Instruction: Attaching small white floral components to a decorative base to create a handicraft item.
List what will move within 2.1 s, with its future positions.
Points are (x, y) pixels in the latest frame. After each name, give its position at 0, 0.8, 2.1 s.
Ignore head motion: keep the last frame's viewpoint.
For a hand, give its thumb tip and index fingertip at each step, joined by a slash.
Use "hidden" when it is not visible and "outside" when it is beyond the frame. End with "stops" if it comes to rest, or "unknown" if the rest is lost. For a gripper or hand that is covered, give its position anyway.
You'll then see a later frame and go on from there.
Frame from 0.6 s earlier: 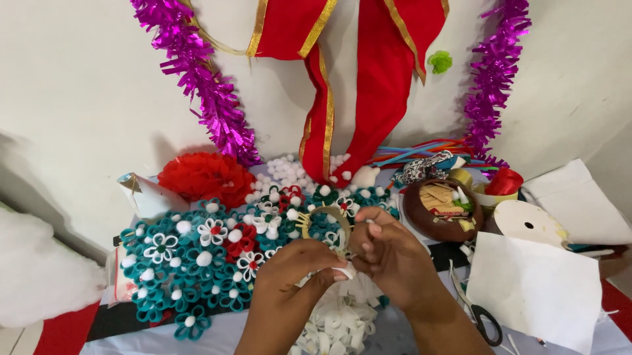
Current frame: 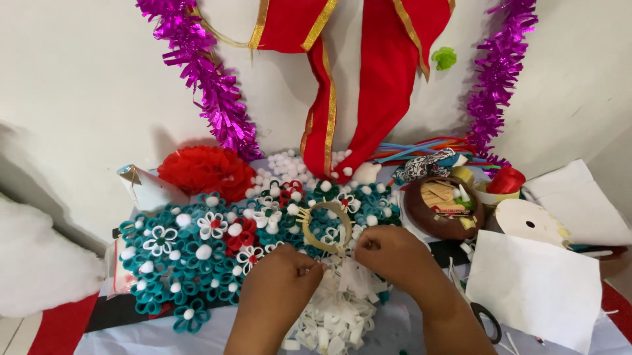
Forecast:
left hand: (322, 265)/(297, 291) (339, 261)/(343, 250) (314, 243)/(311, 216)
right hand: (357, 252)/(365, 264) (342, 246)/(342, 248) (334, 248)/(328, 238)

